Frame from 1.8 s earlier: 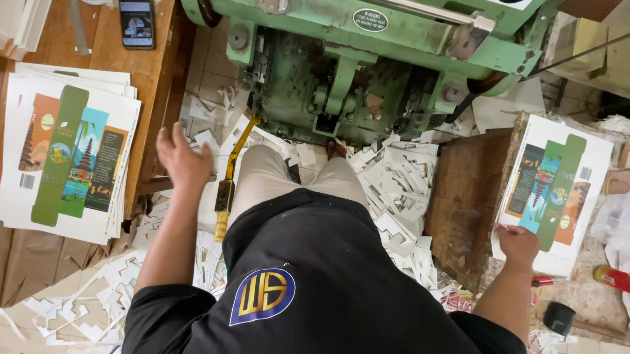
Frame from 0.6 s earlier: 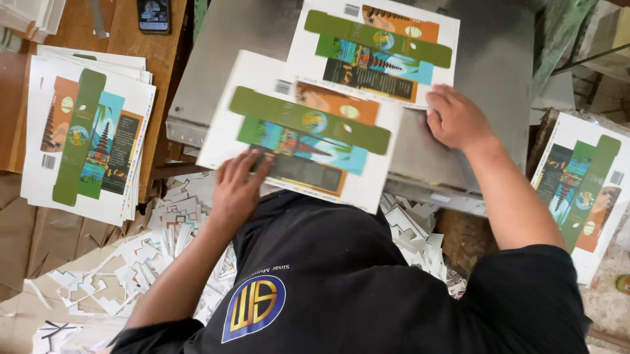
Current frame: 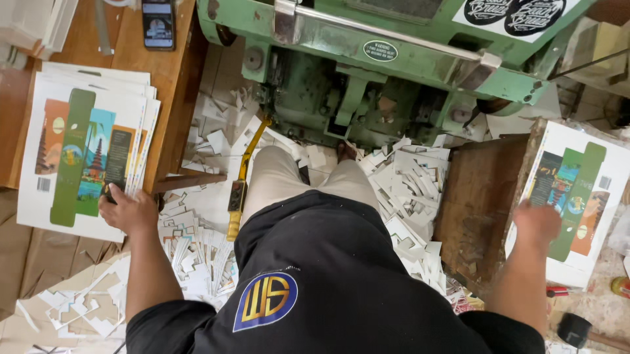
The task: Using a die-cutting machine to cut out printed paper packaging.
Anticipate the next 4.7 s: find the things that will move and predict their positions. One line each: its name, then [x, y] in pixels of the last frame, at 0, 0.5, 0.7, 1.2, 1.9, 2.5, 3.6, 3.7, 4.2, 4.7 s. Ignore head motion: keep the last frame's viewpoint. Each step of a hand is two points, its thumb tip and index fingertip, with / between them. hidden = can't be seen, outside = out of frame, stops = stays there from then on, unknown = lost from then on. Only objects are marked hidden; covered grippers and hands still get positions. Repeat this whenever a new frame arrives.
printed packaging sheet: hidden hidden hidden [335, 51] [77, 101] [79, 157] [79, 157] [79, 157] hidden hidden
printed packaging sheet: [569, 202] [565, 204] [582, 195] [453, 81] hidden hidden [332, 137] [302, 138] [84, 139] [79, 158]
printed packaging sheet: hidden hidden [568, 197] [568, 197] [568, 197] [567, 200] [372, 70] [366, 60] hidden hidden
printed packaging sheet: hidden hidden hidden hidden hidden hidden [566, 186] [566, 186] [566, 186] [565, 199]
left hand: [132, 192]/[109, 184] [254, 142]/[233, 113] [312, 140]/[305, 108] [364, 127]/[354, 85] [90, 187]/[82, 161] [218, 160]/[188, 139] [299, 196]/[300, 162] [255, 191]/[266, 172] [122, 193]/[95, 183] [201, 153]/[167, 133]
right hand: [526, 195]/[546, 208] [521, 235]/[522, 239] [551, 237]/[549, 244] [498, 179]/[503, 162] [467, 102]/[483, 79] [508, 230]/[517, 240] [422, 134]/[425, 120] [418, 120]/[422, 105] [489, 109]/[509, 94] [509, 230]/[519, 235]

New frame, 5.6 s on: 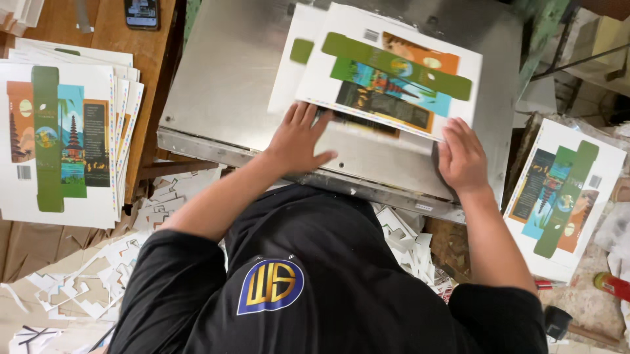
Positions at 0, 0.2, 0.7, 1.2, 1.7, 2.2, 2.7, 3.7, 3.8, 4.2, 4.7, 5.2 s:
printed packaging sheet: [295, 69] [308, 136] [67, 116] [68, 131] [68, 131] [68, 131] hidden hidden hidden hidden hidden hidden
printed packaging sheet: [390, 74] [368, 55] hidden hidden hidden [333, 127] [60, 97] [64, 132] stops
printed packaging sheet: [561, 197] [561, 197] [561, 197] [567, 202] [613, 187] [378, 64] hidden hidden hidden [360, 52] [360, 52] [361, 46]
left hand: [331, 163]/[330, 119] [263, 181]/[273, 165] [97, 171]/[81, 158] [226, 140]/[199, 112] [368, 121]/[373, 90] [327, 180]/[325, 138] [79, 155]/[72, 130] [315, 133]/[311, 102] [328, 130]/[326, 100] [294, 183]/[294, 164] [298, 178]/[299, 150] [348, 111]/[338, 67]
right hand: [444, 147]/[447, 134] [417, 117]/[420, 102] [460, 130]/[483, 110] [500, 230]/[512, 242] [572, 245]/[558, 248] [430, 135]/[433, 122] [474, 93]/[493, 70] [497, 227]/[504, 233] [505, 230]/[500, 233] [502, 240]/[507, 241] [505, 232]/[512, 236] [507, 235]/[507, 241]

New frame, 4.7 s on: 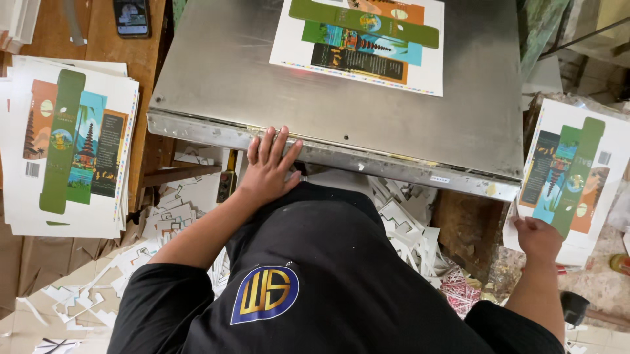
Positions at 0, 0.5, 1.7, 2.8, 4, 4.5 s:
printed packaging sheet: [359, 37] [358, 36] [85, 112] [60, 139] stops
printed packaging sheet: [568, 182] [572, 180] [356, 31] [356, 27] [361, 10] hidden
left hand: [302, 174]/[301, 146] [348, 103]/[336, 60] [78, 186]/[66, 156] [216, 198]/[223, 209] [214, 187]/[213, 197] [243, 166]/[231, 162]
right hand: [515, 217]/[523, 221] [518, 221]/[518, 226] [419, 91]/[421, 66] [372, 98]/[388, 70] [572, 158]/[593, 159] [506, 218]/[519, 219]

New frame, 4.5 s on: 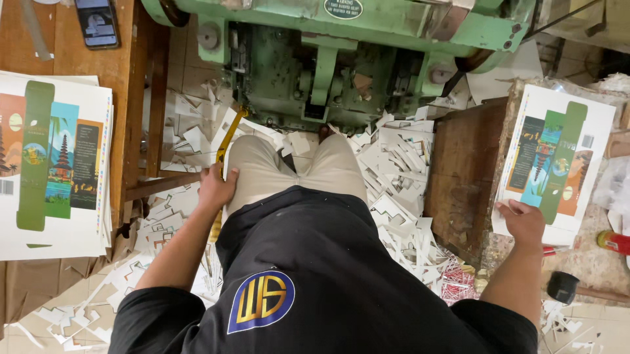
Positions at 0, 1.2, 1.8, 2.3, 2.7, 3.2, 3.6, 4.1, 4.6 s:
printed packaging sheet: hidden [265, 78] [33, 122] [51, 163] [51, 163] [51, 163] [51, 163] hidden hidden
printed packaging sheet: [553, 165] [361, 68] hidden hidden hidden [303, 19] [268, 127] [48, 169] [45, 162]
printed packaging sheet: hidden [549, 165] [549, 165] [551, 167] [551, 164] [444, 45] [339, 39] hidden hidden
yellow machine lever: [219, 182] hidden [211, 170] stops
left hand: [236, 174]/[223, 170] [322, 171]/[310, 128] [66, 204]/[57, 178] [163, 172]/[121, 159] [281, 130]/[266, 95] [338, 93]/[325, 43] [229, 190]/[243, 166] [110, 202]/[76, 188] [193, 148]/[163, 124]
right hand: [498, 207]/[511, 207] [431, 134]/[431, 120] [443, 58]/[463, 24] [491, 201]/[505, 220] [520, 204]/[520, 206] [491, 153]/[499, 130] [400, 94]/[397, 79] [492, 115]/[511, 107] [502, 205]/[506, 211]

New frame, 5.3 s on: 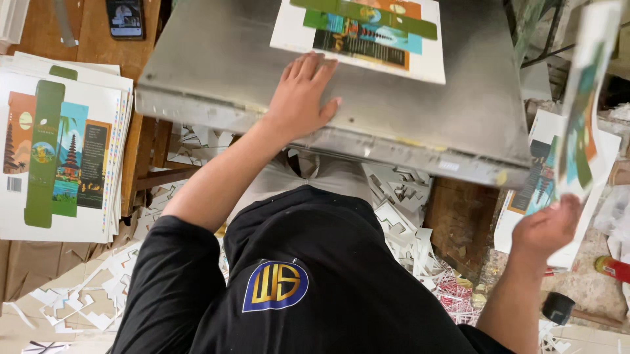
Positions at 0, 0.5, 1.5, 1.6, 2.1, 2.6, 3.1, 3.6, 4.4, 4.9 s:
printed packaging sheet: [359, 28] [276, 133] [71, 146] [71, 146] [71, 146] [71, 146] hidden hidden hidden hidden
printed packaging sheet: [586, 103] [358, 36] hidden hidden [364, 21] [277, 130] [60, 152] stops
printed packaging sheet: [541, 187] [541, 187] [560, 186] [560, 188] [547, 94] [357, 41] hidden hidden [356, 49] [356, 49]
printed packaging sheet: hidden hidden hidden hidden [563, 195] [563, 195] [563, 195] [554, 193] [555, 185] [576, 192]
left hand: [339, 109]/[337, 71] [220, 194]/[235, 172] [223, 141]/[196, 111] [257, 133]/[239, 100] [345, 86]/[337, 50] [226, 186]/[242, 163] [114, 195]/[89, 183] [224, 140]/[196, 112] [275, 183]/[280, 166] [312, 150]/[303, 122]
right hand: [557, 214]/[557, 204] [417, 94]/[423, 72] [508, 225]/[512, 228] [511, 224]/[510, 228] [548, 201]/[558, 185] [415, 103]/[419, 81] [505, 154]/[533, 148] [510, 228]/[515, 237] [513, 227]/[512, 238] [549, 244]/[549, 242]

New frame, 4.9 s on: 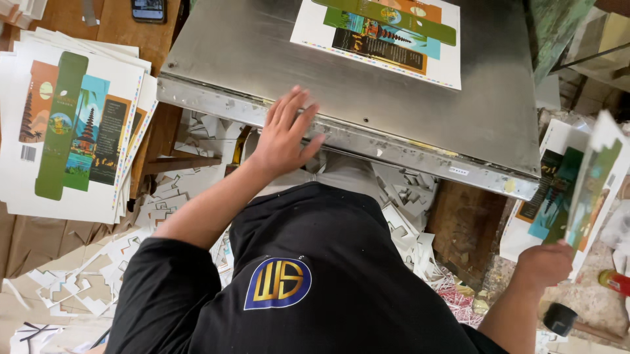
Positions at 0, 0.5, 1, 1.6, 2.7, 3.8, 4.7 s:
printed packaging sheet: [379, 31] [353, 71] [148, 98] [59, 109] [75, 104] stops
printed packaging sheet: [596, 192] [438, 70] [360, 18] [337, 27] [372, 16] hidden [386, 16]
printed packaging sheet: [543, 192] [543, 192] [543, 192] [543, 192] [543, 192] [570, 193] [562, 78]
yellow machine lever: [232, 170] [232, 170] [232, 170] [232, 170] [226, 175] [238, 154] [233, 165]
left hand: [326, 139]/[319, 109] [341, 128]/[332, 84] [102, 156]/[101, 135] [132, 157]/[94, 153] [220, 181]/[224, 196] [260, 164]/[241, 147] [373, 81]/[366, 34]
right hand: [555, 251]/[555, 248] [510, 137]/[510, 122] [433, 87]/[435, 72] [428, 84]/[464, 48] [434, 85]/[473, 43] [502, 224]/[512, 237] [551, 193]/[562, 174]

